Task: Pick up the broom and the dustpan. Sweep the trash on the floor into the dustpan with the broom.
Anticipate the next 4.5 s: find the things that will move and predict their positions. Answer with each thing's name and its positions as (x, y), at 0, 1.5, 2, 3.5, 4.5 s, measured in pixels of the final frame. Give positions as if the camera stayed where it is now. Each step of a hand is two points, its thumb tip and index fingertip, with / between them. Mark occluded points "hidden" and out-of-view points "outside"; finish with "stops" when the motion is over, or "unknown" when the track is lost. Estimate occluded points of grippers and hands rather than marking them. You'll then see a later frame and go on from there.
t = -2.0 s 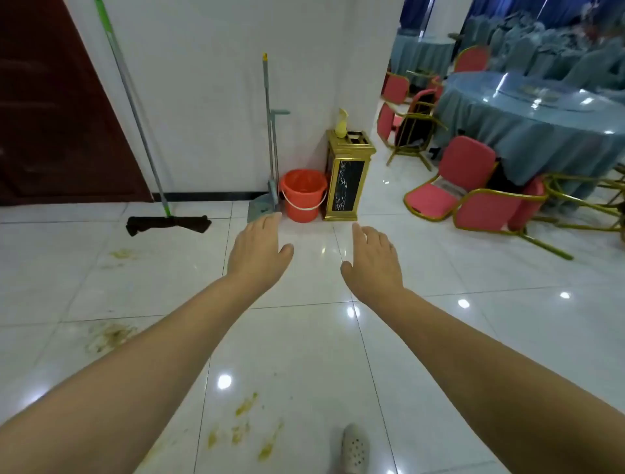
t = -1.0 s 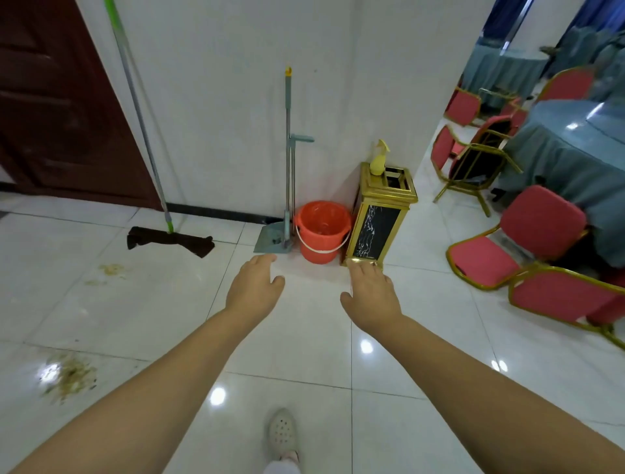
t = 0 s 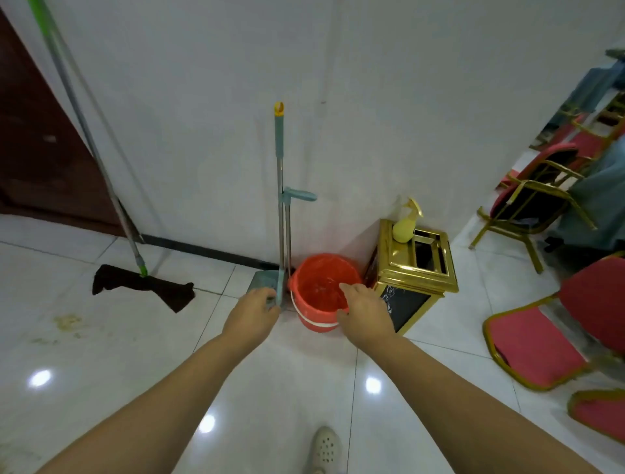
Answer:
teal broom with yellow-tipped handle: (280, 210) (280, 210) (265, 217) (165, 292) (77, 352)
teal long-handled dustpan: (265, 284) (271, 199) (269, 206) (197, 299) (9, 468)
left hand: (276, 304)/(276, 295) (275, 199)/(277, 195) (283, 188)/(285, 187) (162, 285)/(177, 288) (43, 369)/(53, 362)
right hand: (338, 306)/(340, 280) (296, 190)/(295, 185) (294, 198)/(290, 197) (136, 262)/(153, 273) (30, 339)/(34, 350)

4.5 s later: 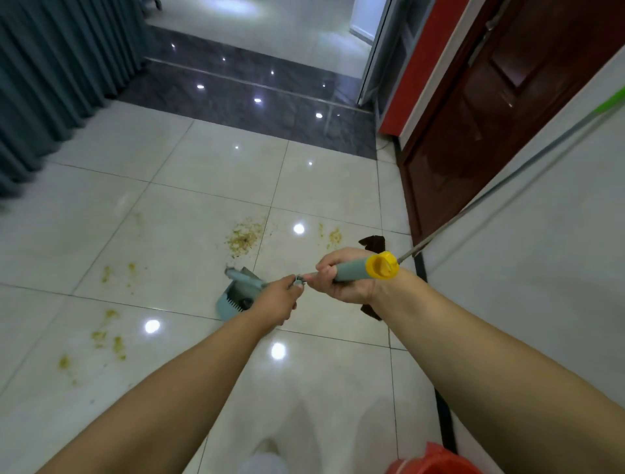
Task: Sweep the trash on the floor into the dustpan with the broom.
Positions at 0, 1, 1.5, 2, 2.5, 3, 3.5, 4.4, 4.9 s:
teal broom with yellow-tipped handle: (314, 278) (371, 302) (366, 330) (273, 298) (230, 252) (249, 232) (262, 212) (277, 340) (262, 299)
teal long-handled dustpan: (237, 299) (284, 329) (280, 298) (213, 262) (174, 243) (196, 225) (216, 217) (232, 374) (233, 340)
left hand: (299, 282)/(305, 283) (276, 276)/(278, 284) (267, 261)/(263, 268) (199, 237)/(199, 245) (167, 226)/(170, 232) (182, 205)/(178, 205) (190, 205)/(182, 209) (195, 392)/(187, 395) (205, 355)/(217, 340)
right hand: (319, 272)/(311, 274) (375, 292)/(377, 291) (373, 324)/(369, 317) (255, 294)/(256, 293) (220, 254)/(222, 250) (250, 229)/(255, 223) (266, 207)/(266, 198) (276, 328)/(279, 333) (263, 285)/(265, 278)

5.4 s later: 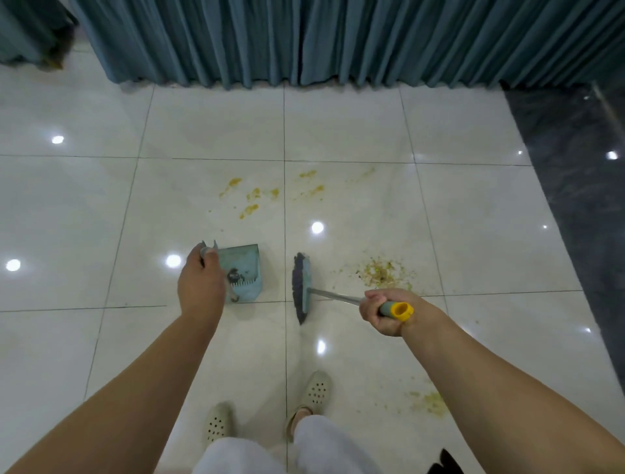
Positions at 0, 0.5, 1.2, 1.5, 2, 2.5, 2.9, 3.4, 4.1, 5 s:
teal broom with yellow-tipped handle: (344, 298) (409, 296) (312, 283) (226, 267) (179, 230) (299, 227) (337, 232) (314, 231) (462, 226) (454, 196)
teal long-handled dustpan: (240, 272) (292, 255) (212, 248) (136, 236) (84, 215) (167, 199) (226, 193) (271, 179) (379, 187) (387, 178)
pile of yellowish food scraps: (382, 274) (382, 274) (382, 274) (382, 274) (382, 274) (382, 274) (382, 274) (382, 274) (431, 232) (448, 222)
left hand: (205, 251)/(220, 252) (265, 235)/(266, 233) (177, 236)/(180, 235) (100, 225)/(112, 224) (59, 205)/(69, 206) (136, 183)/(137, 182) (206, 180)/(213, 186) (260, 162)/(264, 171) (373, 160)/(363, 159) (384, 151)/(370, 160)
right hand: (364, 295)/(364, 297) (426, 301)/(427, 304) (321, 284)/(325, 286) (236, 269)/(239, 268) (194, 226)/(199, 224) (323, 224)/(324, 224) (360, 236)/(363, 230) (324, 236)/(329, 235) (477, 232)/(478, 232) (469, 199)/(471, 197)

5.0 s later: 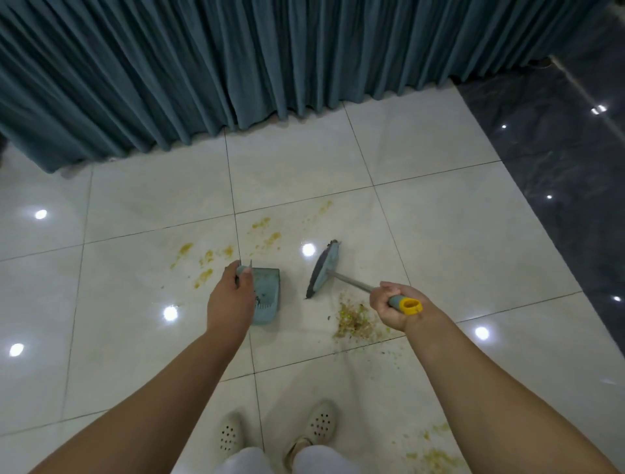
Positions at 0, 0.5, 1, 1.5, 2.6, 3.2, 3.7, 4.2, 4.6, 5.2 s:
teal broom with yellow-tipped handle: (359, 285) (421, 334) (360, 365) (297, 375) (337, 322) (414, 208) (405, 153) (448, 160) (465, 191) (469, 210)
teal long-handled dustpan: (262, 293) (314, 306) (257, 297) (220, 295) (272, 253) (371, 139) (381, 84) (428, 82) (467, 106) (486, 111)
pile of yellowish food scraps: (355, 321) (368, 340) (338, 347) (313, 345) (330, 328) (371, 335) stops
left hand: (244, 268)/(242, 271) (294, 268)/(305, 277) (244, 257)/(253, 262) (220, 256)/(228, 246) (270, 219)/(280, 211) (367, 134)/(367, 133) (380, 82)/(378, 83) (425, 76)/(425, 79) (467, 92)/(468, 97) (489, 94)/(492, 100)
right hand: (378, 284)/(377, 285) (445, 341)/(451, 344) (383, 378)/(380, 381) (312, 389)/(310, 392) (345, 333)/(344, 334) (423, 214)/(426, 216) (414, 159)/(416, 159) (459, 170)/(459, 167) (475, 207)/(475, 204) (475, 224)/(471, 218)

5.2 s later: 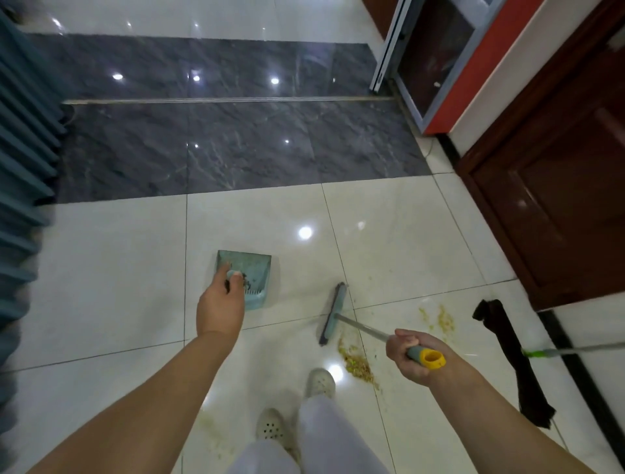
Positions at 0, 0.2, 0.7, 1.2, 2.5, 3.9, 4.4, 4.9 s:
teal broom with yellow-tipped handle: (373, 331) (338, 303) (282, 231) (356, 235) (356, 164) (387, 251) (417, 283) (451, 351)
teal long-handled dustpan: (246, 277) (234, 261) (204, 201) (277, 177) (319, 116) (382, 170) (400, 193) (436, 250)
pile of yellowish food scraps: (357, 365) (357, 365) (357, 365) (357, 365) (357, 365) (357, 365) (357, 365) (418, 303)
left hand: (231, 272)/(227, 261) (220, 256)/(215, 247) (200, 196)/(196, 195) (271, 168)/(270, 169) (316, 111)/(319, 115) (382, 159)/(387, 161) (397, 186)/(401, 186) (447, 233)/(451, 233)
right hand: (394, 332)/(389, 335) (356, 304)/(355, 306) (294, 230)/(293, 232) (376, 238)/(373, 242) (370, 174)/(369, 169) (394, 271)/(395, 266) (424, 305)/(427, 301) (458, 389)/(473, 375)

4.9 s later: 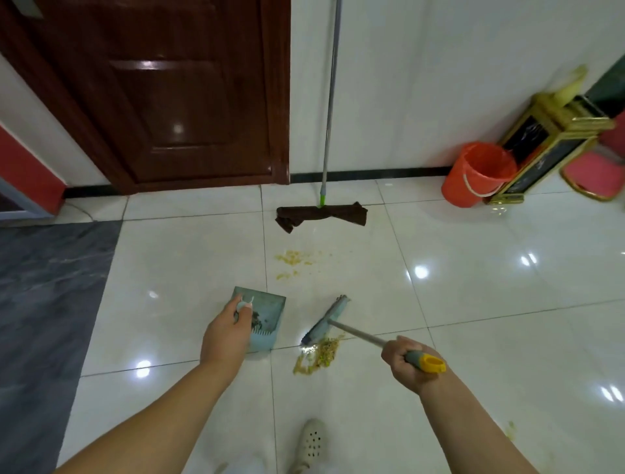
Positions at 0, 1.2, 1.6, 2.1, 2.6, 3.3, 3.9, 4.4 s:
teal broom with yellow-tipped handle: (367, 337) (378, 319) (350, 379) (326, 429) (301, 440) (286, 406) outside outside
teal long-handled dustpan: (260, 317) (291, 287) (268, 320) (219, 353) (183, 366) (148, 387) (191, 464) outside
pile of yellowish food scraps: (318, 356) (331, 337) (309, 361) (280, 388) (268, 391) (247, 401) (273, 453) outside
left hand: (244, 303)/(240, 291) (279, 289)/(274, 278) (258, 315)/(256, 302) (206, 346)/(211, 326) (164, 362)/(173, 343) (123, 391)/(133, 367) (163, 463)/(171, 435) outside
right hand: (397, 338)/(396, 335) (391, 348)/(388, 349) (364, 416)/(360, 413) outside outside (294, 434)/(294, 436) outside outside

